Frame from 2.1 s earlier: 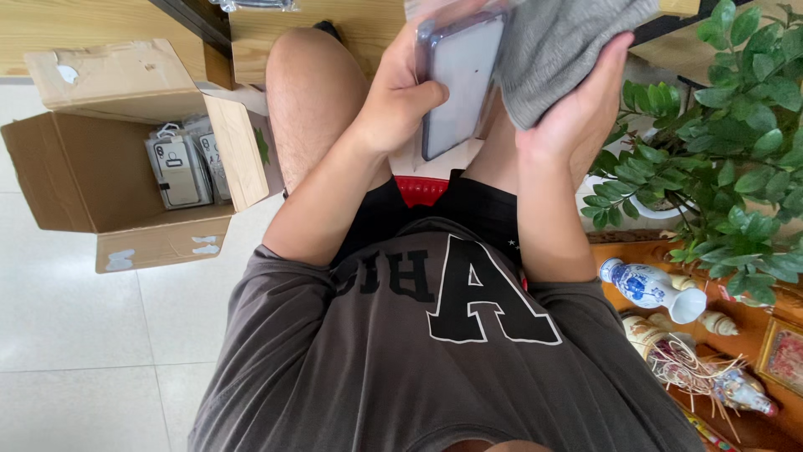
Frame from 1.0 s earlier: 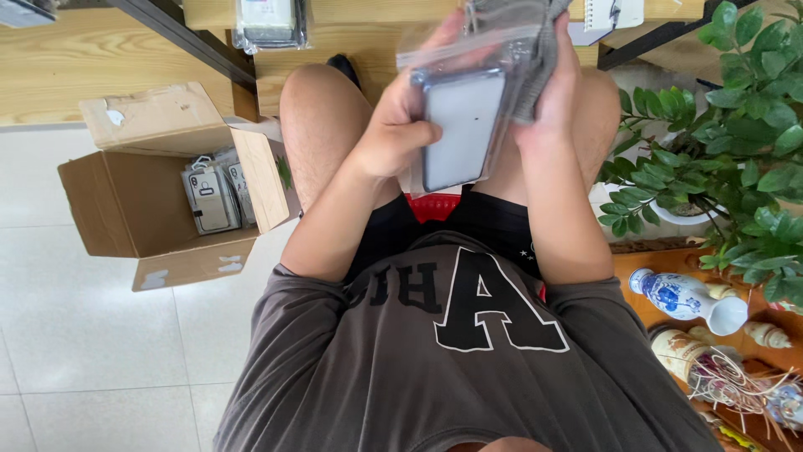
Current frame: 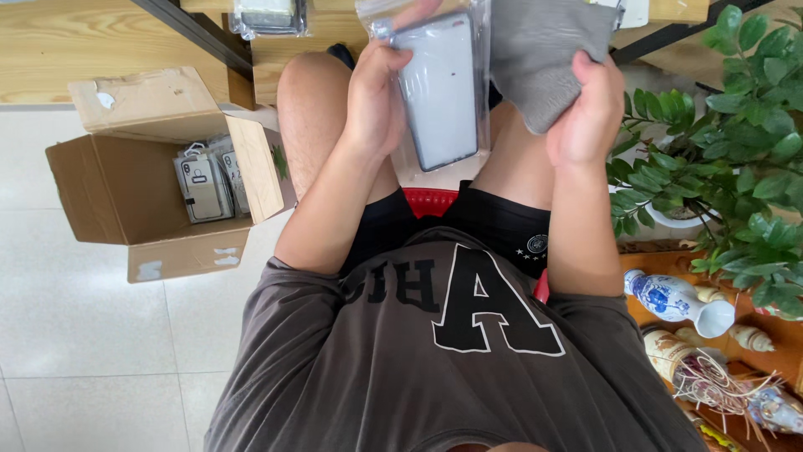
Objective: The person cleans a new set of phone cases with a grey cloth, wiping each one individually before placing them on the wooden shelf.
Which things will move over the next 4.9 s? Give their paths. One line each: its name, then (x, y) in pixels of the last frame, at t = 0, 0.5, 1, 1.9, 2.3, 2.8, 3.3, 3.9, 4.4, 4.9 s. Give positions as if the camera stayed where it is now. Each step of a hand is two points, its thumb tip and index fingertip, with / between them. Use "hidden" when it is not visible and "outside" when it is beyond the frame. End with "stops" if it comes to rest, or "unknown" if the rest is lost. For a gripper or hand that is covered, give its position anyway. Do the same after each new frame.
grey cloth: (546, 56) (460, 44) (476, 55) (445, 108) (482, 60) (453, 29) (447, 100) (452, 128) (442, 103) (460, 35)
blue phone cases in clear zip bag: (439, 88) (437, 100) (435, 71) (429, 50) (451, 54) (444, 89) (413, 43) (431, 32) (442, 53) (436, 123)
left hand: (410, 66)/(432, 11) (415, 50)/(459, 34) (405, 52)/(449, 18) (391, 31)/(404, 6) (435, 57)/(450, 2) (426, 49)/(458, 7) (373, 22)/(376, 1) (406, 44)/outside (427, 59)/(442, 34) (416, 91)/(445, 25)
right hand: (583, 67)/(569, 43) (454, 89)/(452, 33) (464, 116)/(466, 63) (433, 179)/(413, 136) (479, 101)/(479, 57) (450, 52)/(445, 17) (442, 147)/(432, 119) (486, 107)/(471, 84) (427, 169)/(419, 132) (440, 88)/(427, 30)

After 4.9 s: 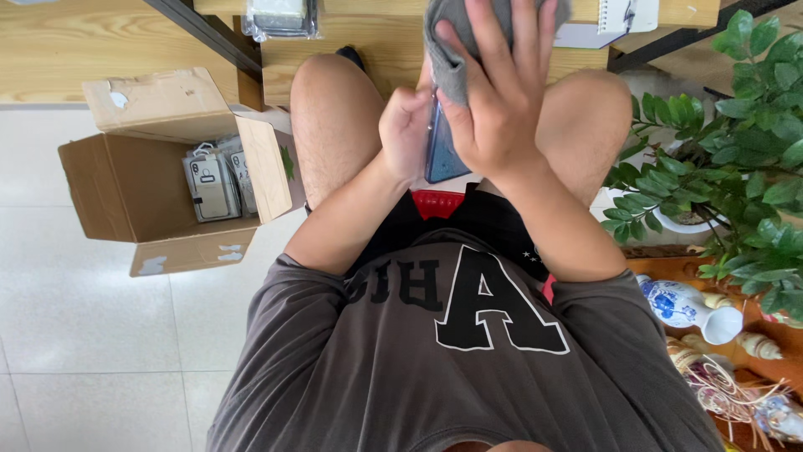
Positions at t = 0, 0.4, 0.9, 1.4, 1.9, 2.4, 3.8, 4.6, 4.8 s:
grey cloth: (470, 38) (437, 114) (548, 103) (496, 50) (536, 73) (466, 116) (469, 163) (470, 161) (487, 137)
blue phone cases in clear zip bag: (444, 126) (433, 54) (452, 69) (467, 111) (482, 95) (461, 60) (458, 32) outside outside
left hand: (425, 94)/(455, 29) (417, 76)/(418, 5) (443, 109)/(431, 5) (469, 136)/(496, 62) (465, 132)/(496, 34) (438, 52)/(447, 35) outside unknown
right hand: (450, 89)/(439, 33) (426, 176)/(413, 143) (584, 129)/(598, 85) (500, 81)/(486, 35) (524, 103)/(542, 42) (442, 167)/(428, 135) (492, 154)/(483, 154) (503, 156)/(490, 142) (517, 138)/(502, 127)

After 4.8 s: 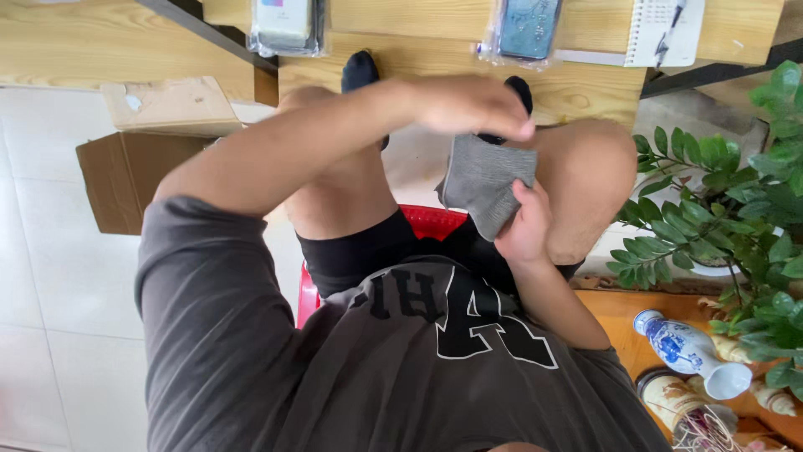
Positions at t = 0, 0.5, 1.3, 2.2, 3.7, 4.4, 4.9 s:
grey cloth: (487, 182) (440, 212) (494, 164) (484, 175) (463, 148) (519, 117) (523, 131)
white A20S phone case pack: (284, 19) (285, 22) (287, 26) (220, 74) (420, 99) (462, 119) (416, 101)
left hand: (531, 128)/(504, 120) (402, 193)/(390, 193) (261, 21)/(265, 55) (258, 132)/(214, 81) (398, 124)/(392, 80) (443, 150)/(442, 112) (423, 139)/(413, 96)
right hand: (517, 188)/(504, 173) (476, 247)/(481, 213) (534, 164)/(509, 141) (520, 170)/(502, 149) (448, 184)/(441, 151) (493, 148)/(496, 118) (506, 152)/(525, 111)

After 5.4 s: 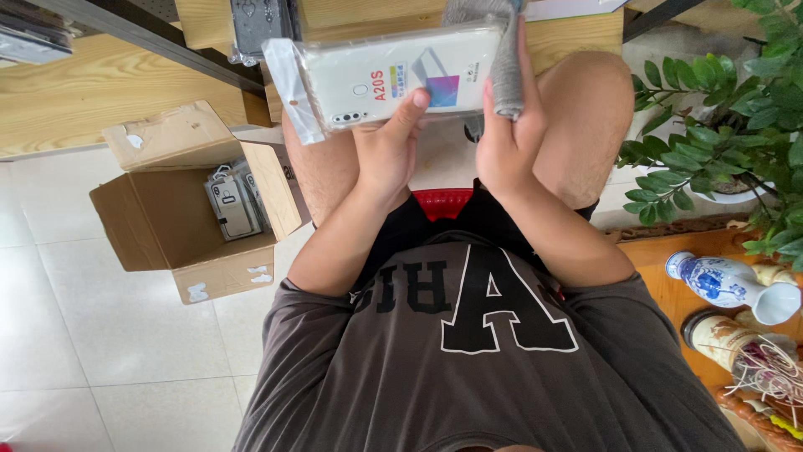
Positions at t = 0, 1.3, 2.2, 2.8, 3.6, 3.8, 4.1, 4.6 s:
grey cloth: (502, 56) (448, 111) (558, 80) (437, 127) (548, 56) (419, 139) (456, 62) (541, 69)
white A20S phone case pack: (395, 80) (396, 102) (418, 88) (457, 44) (407, 73) (429, 49) (417, 145) (433, 115)
left hand: (422, 100)/(400, 64) (388, 93)/(370, 70) (396, 117)/(422, 123) (354, 135)/(414, 58) (317, 129)/(364, 65) (367, 106)/(381, 57) (417, 133)/(438, 75) (433, 145)/(424, 64)
right hand: (490, 87)/(523, 37) (463, 133)/(459, 98) (592, 111)/(622, 77) (414, 194)/(389, 164) (558, 81)/(556, 36) (409, 221)/(384, 176) (428, 138)/(401, 91) (582, 70)/(570, 43)

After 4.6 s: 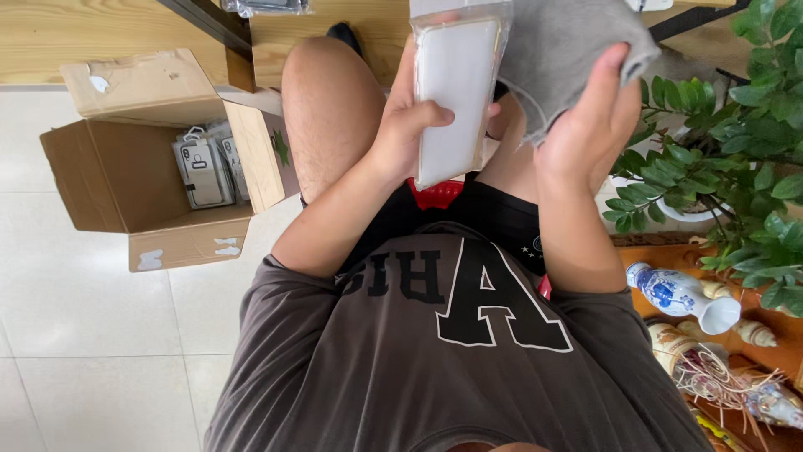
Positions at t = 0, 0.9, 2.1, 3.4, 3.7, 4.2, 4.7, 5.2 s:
grey cloth: (571, 56) (561, 57) (543, 63) (592, 61) (460, 47) (428, 159) (474, 146) (521, 114)
white A20S phone case pack: (454, 90) (473, 101) (471, 100) (432, 59) (418, 123) (397, 51) (416, 59) (457, 93)
left hand: (450, 123)/(453, 34) (447, 143)/(480, 64) (449, 141)/(486, 59) (388, 57)/(453, 10) (382, 77)/(445, 55) (360, 59)/(413, 1) (365, 44)/outside (446, 125)/(473, 43)
right hand: (615, 61)/(600, 35) (577, 74)/(562, 56) (546, 97)/(527, 95) (629, 100)/(631, 35) (411, 115)/(392, 63) (437, 193)/(417, 172) (502, 127)/(487, 112) (552, 114)/(536, 95)

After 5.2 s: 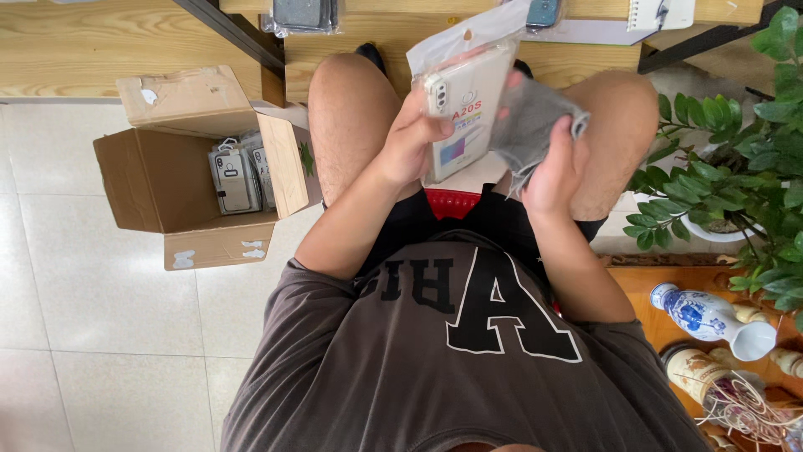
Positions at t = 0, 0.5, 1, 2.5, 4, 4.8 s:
grey cloth: (533, 126) (503, 76) (558, 65) (499, 128) (630, 101) (611, 84)
white A20S phone case pack: (467, 103) (462, 106) (457, 109) (404, 55) outside outside
left hand: (456, 133)/(483, 57) (483, 149)/(504, 120) (442, 119)/(481, 44) (355, 118)/(363, 22) outside (328, 17)/outside
right hand: (563, 126)/(548, 109) (473, 152)/(444, 108) (607, 39)/(572, 22) (531, 124)/(514, 74) (709, 109)/(667, 68) (688, 86)/(657, 39)

